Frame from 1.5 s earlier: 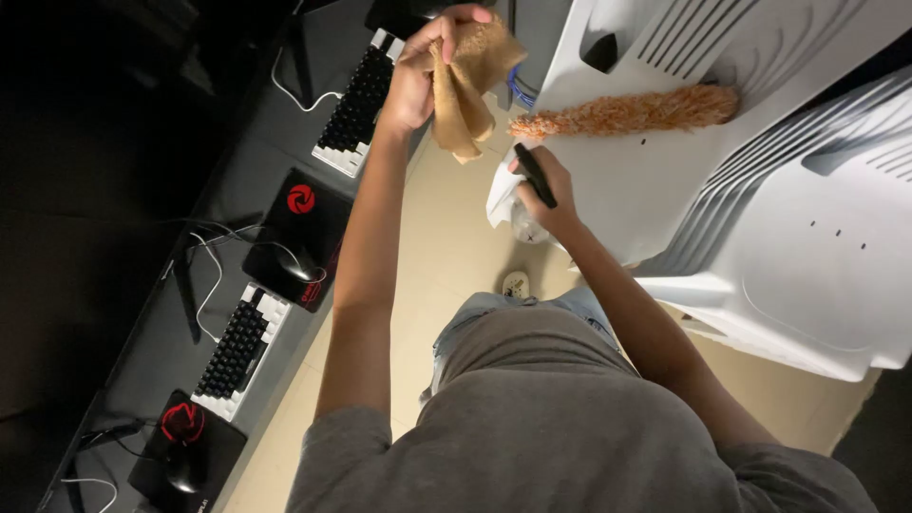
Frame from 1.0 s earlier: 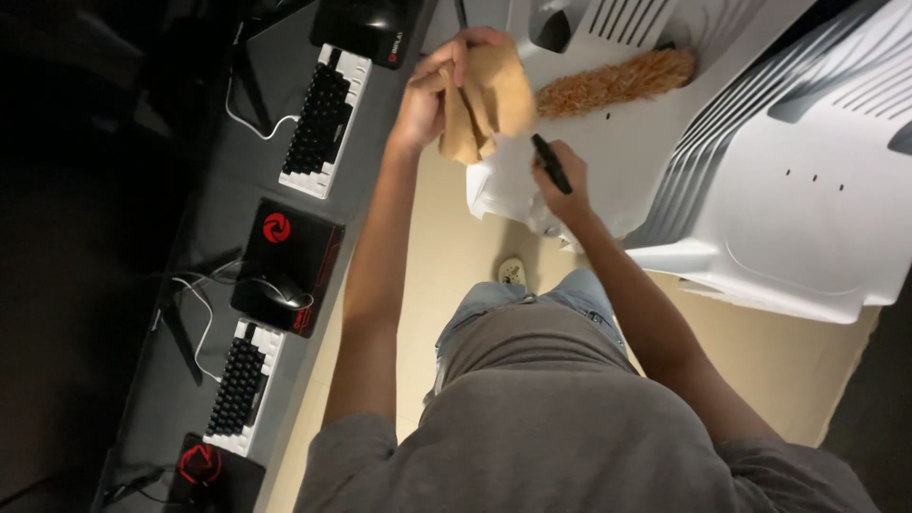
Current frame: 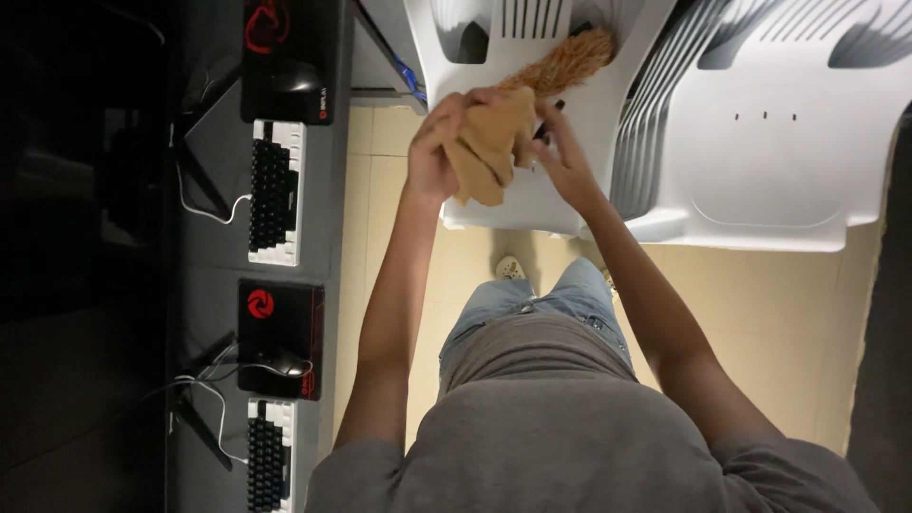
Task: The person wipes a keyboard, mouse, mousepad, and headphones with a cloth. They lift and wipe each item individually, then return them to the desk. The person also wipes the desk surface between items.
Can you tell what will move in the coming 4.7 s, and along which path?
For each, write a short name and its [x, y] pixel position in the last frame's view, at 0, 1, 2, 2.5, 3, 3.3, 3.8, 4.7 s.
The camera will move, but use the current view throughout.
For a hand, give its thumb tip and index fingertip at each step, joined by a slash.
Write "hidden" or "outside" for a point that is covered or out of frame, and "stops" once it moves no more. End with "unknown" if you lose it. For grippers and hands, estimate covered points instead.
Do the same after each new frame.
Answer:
tan cleaning cloth: [489, 140] [664, 211] outside outside outside outside outside outside
left hand: [449, 116]/[458, 131] [639, 178]/[660, 186] outside outside outside outside outside outside
right hand: [535, 145]/[543, 108] [716, 191]/[695, 190] outside outside outside outside outside outside

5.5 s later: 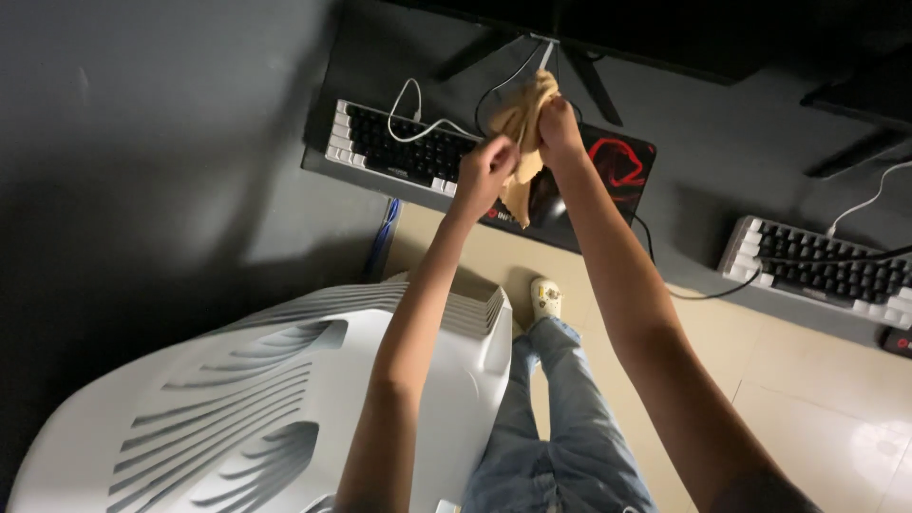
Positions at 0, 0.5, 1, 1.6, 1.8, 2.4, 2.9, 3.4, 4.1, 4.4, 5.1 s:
tan cleaning cloth: [524, 135] [541, 118] [540, 157] [502, 215] [507, 207] [452, 151] [504, 174] [516, 213] [476, 189] [473, 184] [483, 168]
white keyboard cable: [482, 138] [501, 146] [508, 166] [518, 144] [476, 159] [446, 128] [531, 127] [507, 185] [493, 146] [502, 143] [516, 129]
left hand: [517, 152]/[514, 147] [525, 174]/[522, 177] [518, 141]/[521, 137] [558, 123]/[553, 127] [570, 94]/[560, 94] [558, 93]/[547, 91] [459, 157]/[467, 152] [455, 158]/[460, 153] [444, 175]/[456, 160] [449, 181]/[437, 170] [440, 154]/[432, 138]
right hand: [529, 99]/[517, 94] [565, 59]/[550, 55] [561, 130]/[539, 125] [498, 229]/[482, 218] [497, 206]/[485, 199] [469, 179]/[469, 153] [507, 166]/[500, 149] [531, 219]/[523, 197] [467, 181]/[473, 176] [468, 165]/[461, 165] [465, 132]/[456, 133]

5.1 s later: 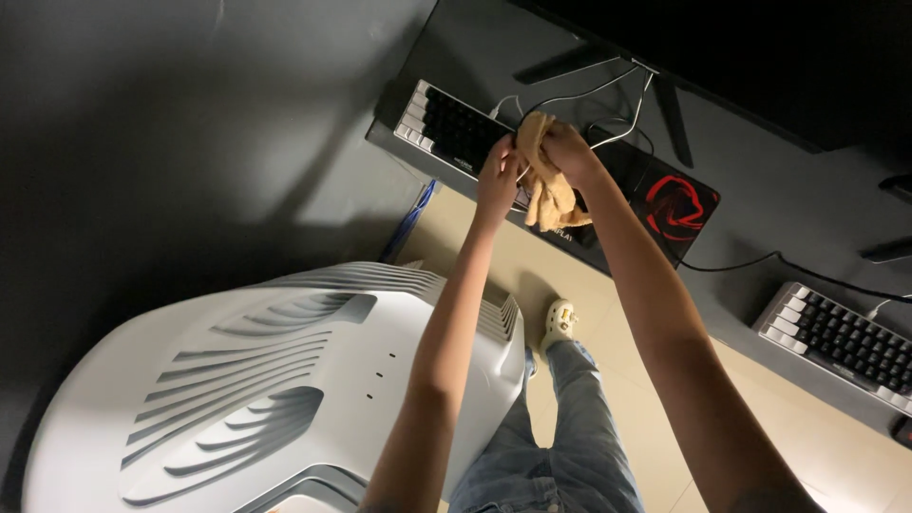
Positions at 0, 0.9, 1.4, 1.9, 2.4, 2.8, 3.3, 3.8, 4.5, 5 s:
tan cleaning cloth: [547, 175] [575, 96] [567, 123] [563, 126] [477, 127] [476, 111] [475, 127] [530, 123] [473, 144] [451, 133]
white keyboard cable: [596, 144] [553, 215] [544, 193] [538, 193] [598, 204] stops
left hand: [514, 152]/[508, 134] [539, 151]/[536, 154] [539, 159]/[535, 164] [496, 159]/[496, 154] [480, 174]/[440, 144] [481, 175]/[416, 144] [485, 180]/[437, 154] [511, 189]/[493, 168] [590, 210]/[572, 163] [557, 202]/[554, 173]
right hand: [538, 136]/[528, 134] [549, 121]/[551, 106] [508, 98]/[516, 101] [493, 110]/[498, 99] [451, 181]/[433, 150] [419, 136]/[406, 92] [434, 164]/[416, 129] [561, 99]/[528, 99] [458, 189]/[448, 149] [410, 131]/[410, 84]

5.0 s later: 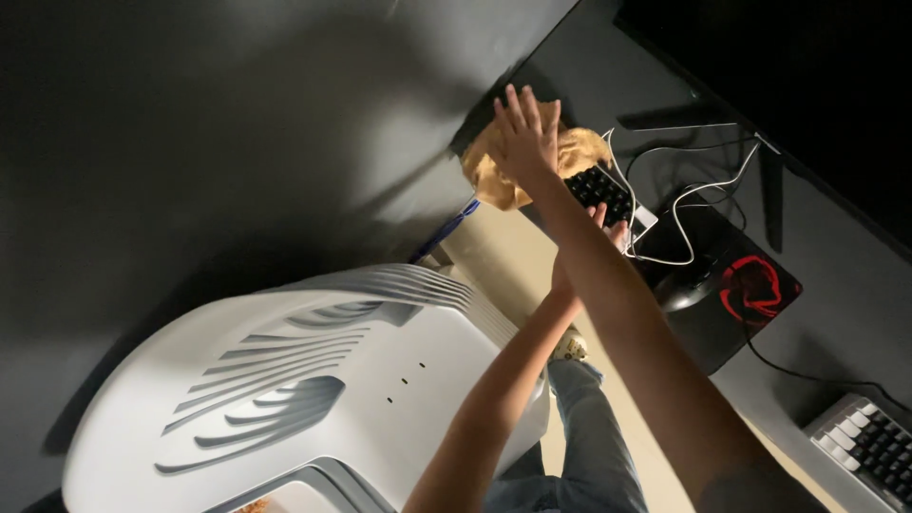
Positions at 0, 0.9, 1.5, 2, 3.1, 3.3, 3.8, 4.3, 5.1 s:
tan cleaning cloth: [524, 157] [513, 162] [548, 201] [564, 171] [571, 219] [582, 232] [586, 228] [599, 236] [587, 235]
left hand: [618, 251]/[624, 222] [613, 258]/[610, 227] [576, 268]/[575, 265] [530, 205]/[505, 167] [544, 190]/[523, 160] [539, 192]/[520, 160] [538, 200]/[521, 159] stops
right hand: [484, 146]/[497, 100] [478, 169]/[483, 122] [542, 229]/[548, 182] [507, 173]/[514, 126] [557, 229]/[600, 192] [569, 266]/[594, 225] [575, 212]/[624, 180] [567, 257]/[584, 217] [561, 247]/[575, 208]

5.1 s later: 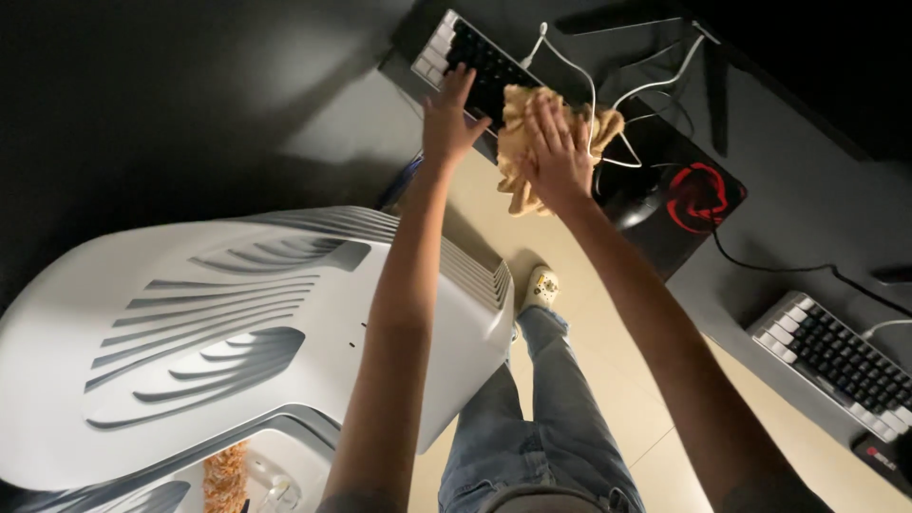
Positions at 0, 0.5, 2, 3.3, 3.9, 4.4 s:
tan cleaning cloth: [542, 145] [517, 127] [610, 242] [684, 173] [678, 79] [622, 160]
black headphone cable: [798, 268] [798, 268] [798, 268] [749, 303] [607, 234] [592, 232]
left hand: [487, 119]/[470, 68] [483, 101]/[461, 68] [658, 298]/[679, 276] [622, 222]/[636, 219] [619, 229]/[632, 227] [591, 211]/[608, 213]
right hand: [516, 162]/[527, 117] [465, 69]/[475, 17] [658, 259]/[631, 232] [704, 173]/[676, 157] [682, 111]/[653, 95] [649, 150]/[654, 147]

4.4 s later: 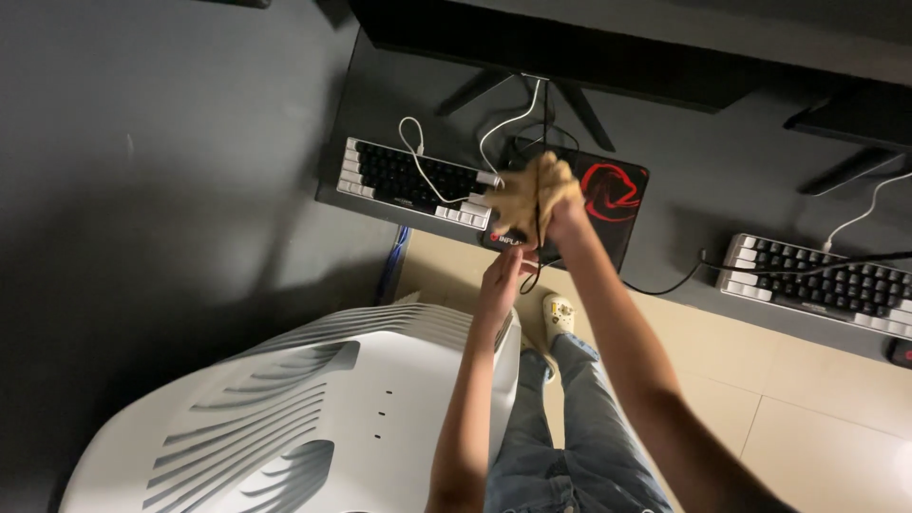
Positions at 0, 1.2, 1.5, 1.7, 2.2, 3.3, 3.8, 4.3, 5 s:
tan cleaning cloth: [532, 197] [640, 402] [694, 419] [693, 387] [779, 444] [865, 435] [806, 416] [832, 427] [795, 360]
black headphone cable: [539, 264] [581, 334] [623, 343] [620, 320] [639, 345] [761, 312] [697, 371] [711, 361] [725, 328]
left hand: [516, 250]/[535, 245] [525, 261]/[531, 253] [572, 298]/[595, 299] [643, 357]/[653, 351] [515, 309]/[526, 307] [749, 421]/[747, 397] [704, 435]/[713, 430] [656, 432]/[649, 427] [730, 463]/[716, 477]
right hand: [549, 180]/[552, 177] [603, 439]/[611, 390] [663, 449]/[675, 427] [657, 418]/[660, 399] [750, 482]/[739, 438] [825, 430]/[793, 399] [849, 395]/[810, 377] [843, 425]/[821, 402] [834, 331]/[812, 309]

